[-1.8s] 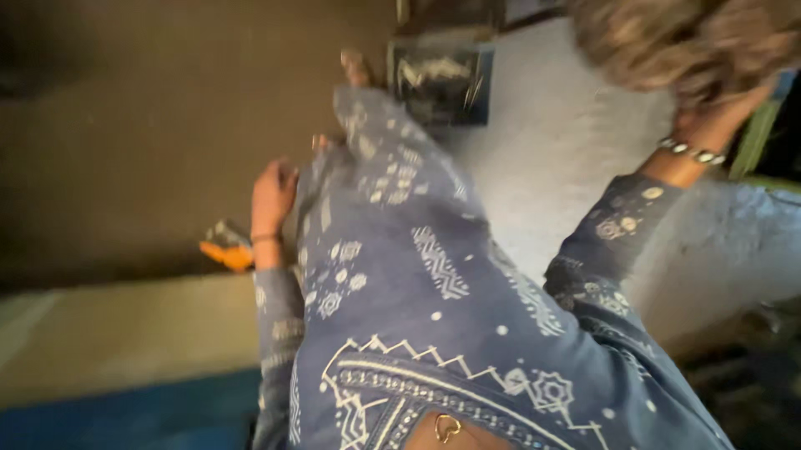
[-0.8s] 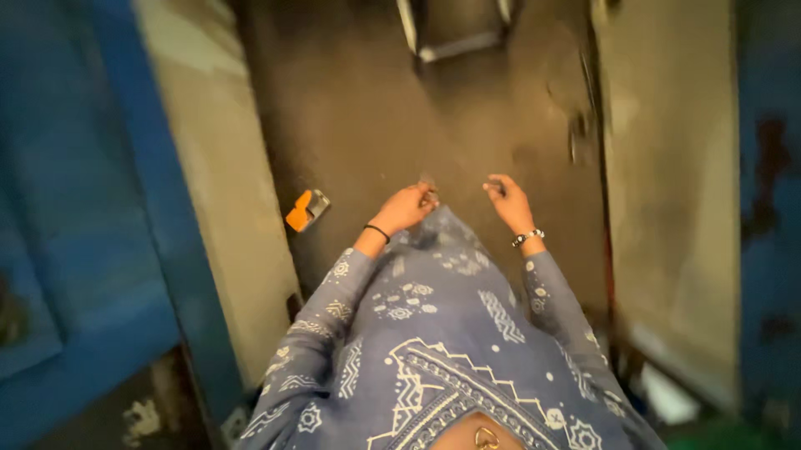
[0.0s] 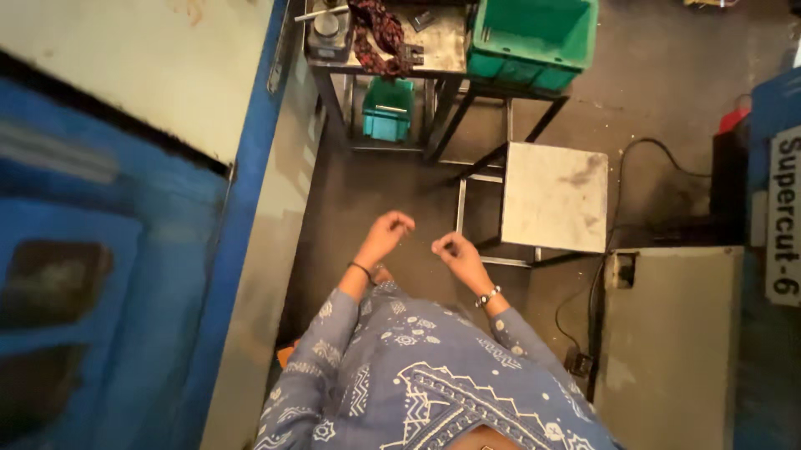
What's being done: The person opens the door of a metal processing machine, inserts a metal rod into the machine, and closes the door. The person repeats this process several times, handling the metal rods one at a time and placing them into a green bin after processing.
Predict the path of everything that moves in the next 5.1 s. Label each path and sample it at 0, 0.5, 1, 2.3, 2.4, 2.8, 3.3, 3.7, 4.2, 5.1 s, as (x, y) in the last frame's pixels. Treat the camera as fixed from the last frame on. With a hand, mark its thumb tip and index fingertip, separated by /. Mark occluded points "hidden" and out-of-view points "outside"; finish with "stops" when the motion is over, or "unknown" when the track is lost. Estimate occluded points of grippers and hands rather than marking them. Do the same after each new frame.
slim metal rod: hidden hidden hidden (311, 138) (289, 136) (100, 126) (99, 181) (103, 158) (100, 175) (110, 165)
blue sliding machine door with steel handle: (94, 288) (94, 288) (94, 288) (94, 288) (94, 288) outside outside outside outside outside
left hand: (413, 219)/(421, 216) (385, 195)/(386, 190) (339, 155)/(333, 153) (244, 218)/(239, 215) (215, 220)/(210, 218) (14, 158)/outside (21, 174)/outside (19, 145)/outside (2, 150)/outside (20, 149)/(0, 160)
right hand: (426, 241)/(433, 241) (411, 142)/(411, 140) outside (287, 121)/(294, 124) (253, 125)/(255, 138) (69, 149)/(23, 165) (65, 196)/(3, 212) (59, 173)/(19, 178) (68, 197)/(30, 202) (80, 185)/(38, 186)

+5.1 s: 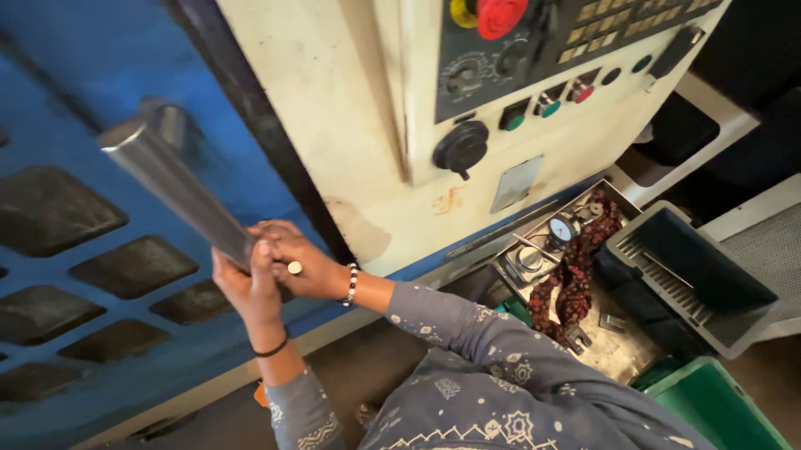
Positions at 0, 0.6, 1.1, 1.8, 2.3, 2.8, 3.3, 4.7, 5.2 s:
slim metal rod: (295, 269) (332, 255) (355, 233) (366, 350) (315, 412) (305, 407) (301, 404) (434, 285) (299, 426)
blue sliding machine door with steel handle: (131, 219) (138, 232) (187, 291) (246, 311) (243, 312) (243, 311) (240, 312) (252, 311) (247, 316)
left hand: (263, 241)/(252, 233) (299, 226)/(283, 220) (319, 207)/(287, 201) (342, 205)/(312, 196) (338, 206)/(299, 195) (341, 206)/(300, 195) (338, 207)/(298, 197) (343, 203)/(317, 200) unknown
right hand: (268, 271)/(254, 248) (310, 249)/(296, 240) (342, 230)/(329, 226) (435, 331)/(387, 355) outside/(325, 430) outside/(296, 433) outside/(285, 431) (376, 271)/(389, 273) outside

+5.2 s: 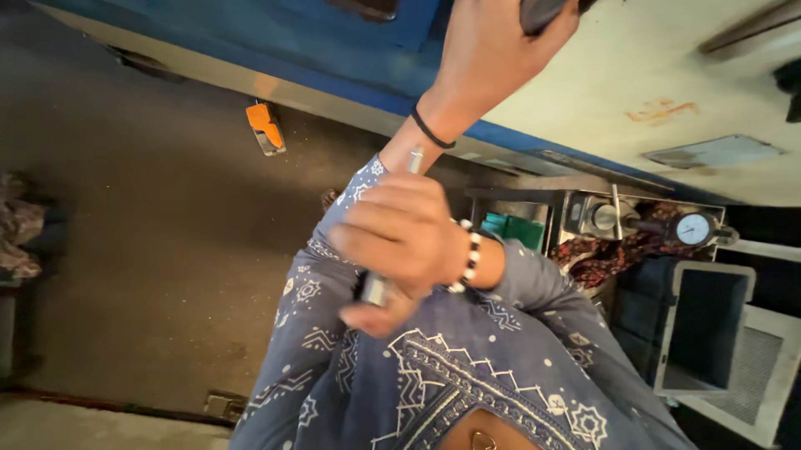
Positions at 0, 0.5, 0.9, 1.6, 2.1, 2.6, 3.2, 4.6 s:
slim metal rod: (393, 230) (372, 177) (566, 194) (477, 25) (444, 28) (475, 32) (506, 32) (519, 29)
blue sliding machine door with steel handle: (329, 37) (323, 37) outside outside outside outside outside outside
right hand: (348, 316)/(348, 231) (305, 233)/(319, 186) (505, 144)/(503, 122) outside (412, 5)/outside (452, 6)/outside (498, 4)/outside outside

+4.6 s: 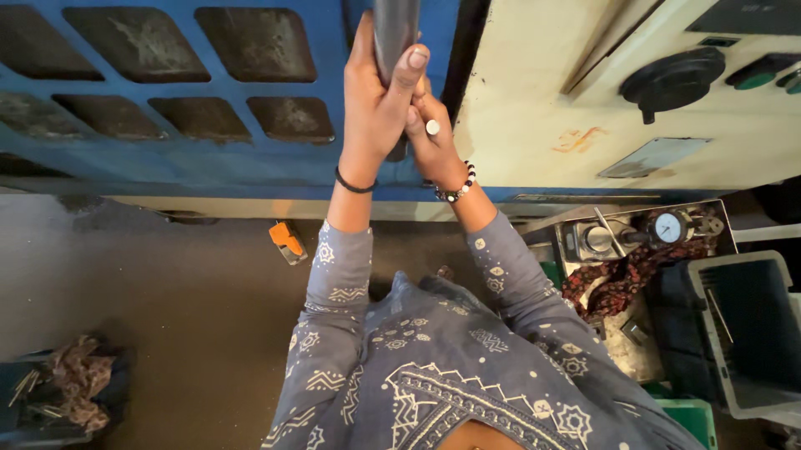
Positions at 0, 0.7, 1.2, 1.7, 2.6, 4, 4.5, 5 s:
slim metal rod: (432, 129) (416, 133) (392, 129) (395, 130) (393, 136) stops
blue sliding machine door with steel handle: (244, 87) (278, 48) (300, 26) (297, 24) (298, 28) (297, 22) stops
left hand: (422, 49)/(408, 31) (409, 58)/(380, 25) (388, 48)/(367, 36) (392, 50)/(371, 35) (384, 58)/(364, 42) (390, 57)/(368, 39) stops
right hand: (406, 112)/(395, 73) (388, 122)/(382, 107) (364, 119)/(360, 78) (368, 120)/(363, 77) (365, 127)/(359, 84) stops

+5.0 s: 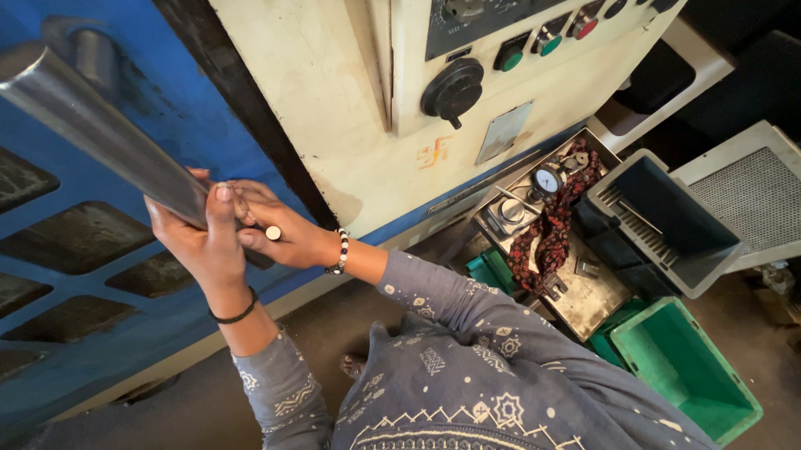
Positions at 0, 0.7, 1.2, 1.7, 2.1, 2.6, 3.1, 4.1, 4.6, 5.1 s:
slim metal rod: (273, 234) (273, 234) (272, 235) (273, 236) (275, 251) (278, 254) (277, 250) (168, 293) (172, 300) (201, 271)
blue sliding machine door with steel handle: (113, 194) (113, 194) (113, 194) (113, 196) (111, 196) (110, 203) (63, 197) outside outside outside
left hand: (222, 183)/(189, 172) (221, 183)/(192, 176) (218, 183)/(192, 179) (221, 185)/(190, 179) (222, 189)/(195, 182) (236, 191)/(207, 193) (243, 198)/(205, 186) (85, 241)/(53, 247) (35, 270)/outside (32, 297)/outside
right hand: (240, 244)/(216, 208) (239, 246)/(218, 210) (239, 245)/(216, 209) (241, 246)/(216, 208) (245, 253)/(233, 213) (247, 254)/(223, 201) (248, 245)/(211, 200) (126, 300)/(99, 259) (167, 248)/(146, 257) (201, 212)/(186, 218)

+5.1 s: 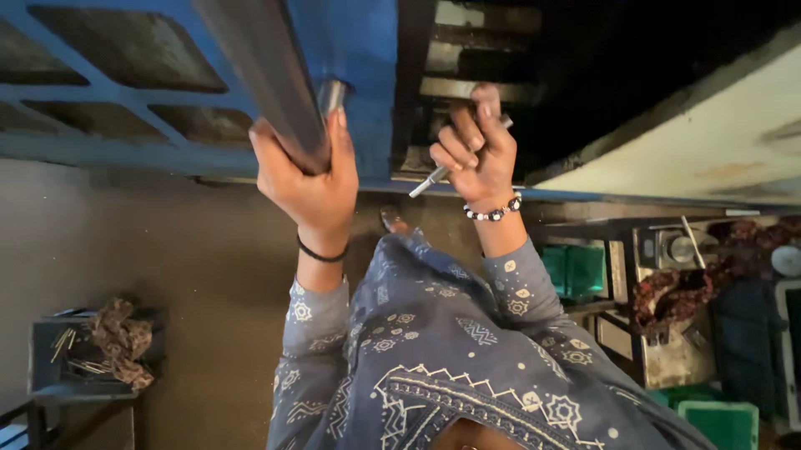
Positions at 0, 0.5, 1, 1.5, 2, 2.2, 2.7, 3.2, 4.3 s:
slim metal rod: (453, 162) (456, 129) (445, 121) (440, 91) (422, 45) (415, 27) outside (374, 5) (410, 28)
blue sliding machine door with steel handle: (213, 87) (216, 47) (194, 49) (187, 21) (170, 53) (144, 62) (127, 69) (86, 92) (132, 116)
left hand: (336, 110)/(288, 106) (312, 122)/(275, 129) (309, 125)/(277, 137) (307, 144)/(266, 152) (281, 145)/(247, 166) (259, 147)/(225, 166) (213, 162)/(168, 186) (188, 187)/(140, 217) (187, 184)/(131, 207)
right hand: (491, 101)/(480, 100) (475, 93)/(467, 102) (470, 74)/(468, 80) (470, 38)/(446, 45) outside outside outside outside (378, 15)/outside

